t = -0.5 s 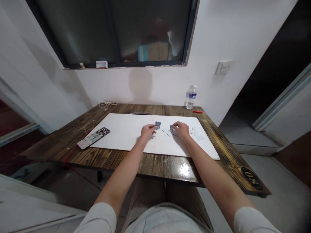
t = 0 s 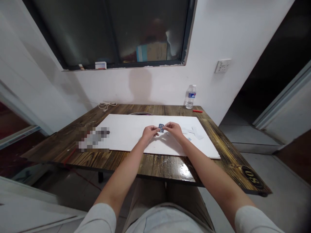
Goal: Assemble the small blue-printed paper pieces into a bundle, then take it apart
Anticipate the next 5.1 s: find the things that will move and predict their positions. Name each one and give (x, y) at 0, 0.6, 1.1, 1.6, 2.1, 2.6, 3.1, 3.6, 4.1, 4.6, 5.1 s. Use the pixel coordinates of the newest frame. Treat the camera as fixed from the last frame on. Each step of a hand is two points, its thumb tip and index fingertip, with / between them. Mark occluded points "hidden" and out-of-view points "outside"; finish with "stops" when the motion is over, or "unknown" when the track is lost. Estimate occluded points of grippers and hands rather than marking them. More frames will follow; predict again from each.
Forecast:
small blue-printed paper piece: hidden (173, 133) (173, 133) (173, 133) (174, 132) (174, 131) (165, 131) (165, 131) hidden hidden hidden
right hand: (162, 127)/(165, 128) (168, 127)/(170, 127) (175, 137)/(176, 134) (177, 126)/(179, 127) (174, 133)/(174, 133) (174, 133)/(172, 131) (163, 130)/(167, 129) (162, 128)/(164, 127) (170, 130)/(172, 129) (189, 142)/(186, 139) (186, 139)/(186, 136)

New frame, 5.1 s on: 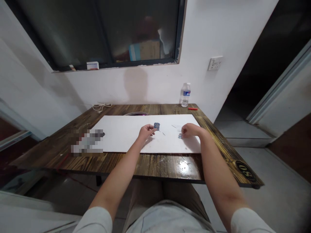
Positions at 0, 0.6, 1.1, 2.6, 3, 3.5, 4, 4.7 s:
small blue-printed paper piece: (180, 135) (163, 129) hidden hidden hidden hidden hidden hidden
right hand: (182, 138)/(182, 135) (160, 127)/(163, 128) (158, 129)/(162, 130) (160, 127)/(161, 130) (160, 128)/(161, 131) (162, 134)/(160, 133) (160, 136)/(161, 137) (161, 135)/(159, 134)

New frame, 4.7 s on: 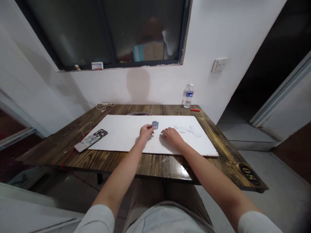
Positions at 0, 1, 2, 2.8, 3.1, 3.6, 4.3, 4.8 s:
bundle of blue-printed paper pieces: (155, 125) (159, 127) (166, 125) stops
left hand: (157, 127)/(153, 127) (160, 129)/(156, 130) (153, 128)/(152, 123) (157, 135)/(158, 134) (155, 134)/(158, 133) (154, 134)/(157, 132) (153, 133)/(156, 131) (151, 132)/(154, 131)
right hand: (163, 135)/(162, 134) (162, 127)/(164, 130) (165, 125)/(167, 129) stops

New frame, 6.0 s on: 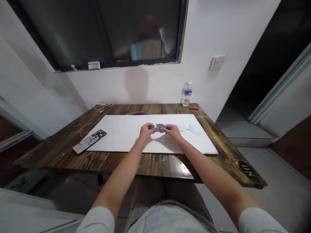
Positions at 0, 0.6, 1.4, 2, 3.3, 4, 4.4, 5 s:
bundle of blue-printed paper pieces: (161, 127) (161, 128) (155, 124) (153, 123) (159, 127) (160, 127) (157, 125) (157, 125)
small blue-printed paper piece: hidden hidden hidden (175, 128) (163, 129) hidden hidden hidden
left hand: (159, 128)/(154, 127) (161, 129)/(157, 128) (156, 125)/(153, 127) (154, 124)/(151, 126) (160, 128)/(156, 130) (162, 129)/(158, 131) (158, 126)/(154, 128) (159, 126)/(155, 128)
right hand: (160, 128)/(164, 131) (160, 128)/(164, 131) (173, 125)/(173, 123) (178, 128)/(174, 127) (161, 129)/(163, 129) (163, 128)/(166, 128) (181, 133)/(181, 129) (173, 130)/(177, 129)

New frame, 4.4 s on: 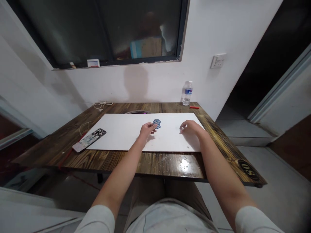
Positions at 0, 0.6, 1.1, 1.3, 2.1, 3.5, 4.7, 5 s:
small blue-printed paper piece: (182, 129) (176, 128) (161, 127) hidden hidden hidden hidden hidden
small blue-printed paper piece: hidden hidden hidden hidden hidden (178, 129) (167, 126) (167, 126)
right hand: (181, 132)/(181, 128) (173, 129)/(177, 128) (161, 129)/(162, 128) (162, 128)/(163, 128) (170, 120)/(171, 124) (175, 131)/(178, 128) (165, 128)/(166, 120) (165, 126)/(168, 126)

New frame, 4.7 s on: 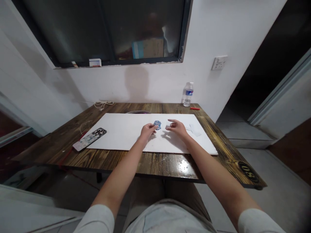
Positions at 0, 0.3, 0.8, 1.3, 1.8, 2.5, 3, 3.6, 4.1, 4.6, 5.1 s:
small blue-printed paper piece: hidden hidden (193, 131) (193, 131) (193, 131) (193, 131) (191, 131) (188, 131) (179, 127) (164, 127) (162, 127)
right hand: (166, 128)/(167, 121) (165, 127)/(168, 127) (162, 128)/(161, 124) stops

